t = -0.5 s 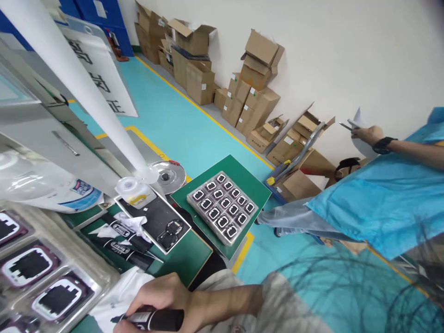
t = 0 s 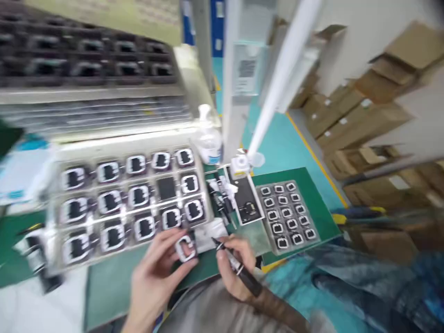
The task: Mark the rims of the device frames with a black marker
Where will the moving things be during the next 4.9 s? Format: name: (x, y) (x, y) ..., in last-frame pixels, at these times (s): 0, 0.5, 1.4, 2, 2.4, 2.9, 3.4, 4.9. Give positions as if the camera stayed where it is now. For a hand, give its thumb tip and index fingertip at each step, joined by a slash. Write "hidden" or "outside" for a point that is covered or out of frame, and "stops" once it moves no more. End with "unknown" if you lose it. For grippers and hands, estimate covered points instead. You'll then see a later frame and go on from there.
black marker: (237, 266) (238, 263) (221, 260) (218, 261) (217, 264) stops
left hand: (191, 256)/(182, 234) (198, 252)/(189, 235) (195, 251)/(193, 235) (194, 251)/(193, 235) (193, 251)/(194, 235) (193, 252)/(194, 236) (200, 253)/(193, 233) (194, 252)/(194, 236)
right hand: (219, 255)/(225, 246) (217, 254)/(224, 246) (198, 253)/(199, 249) (197, 252)/(196, 248) (196, 252)/(194, 254) stops

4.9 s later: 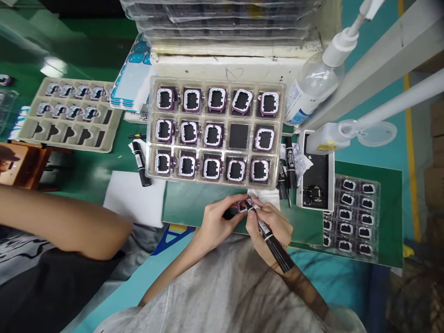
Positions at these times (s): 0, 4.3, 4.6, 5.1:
purple and white device frame: (244, 205) (239, 138) stops
purple and white device frame: (264, 139) (249, 207) stops

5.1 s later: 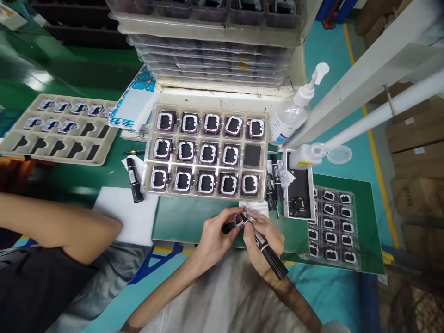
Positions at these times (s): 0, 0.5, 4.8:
purple and white device frame: (239, 219) (239, 219) (253, 153)
purple and white device frame: (165, 121) (165, 121) (237, 215)

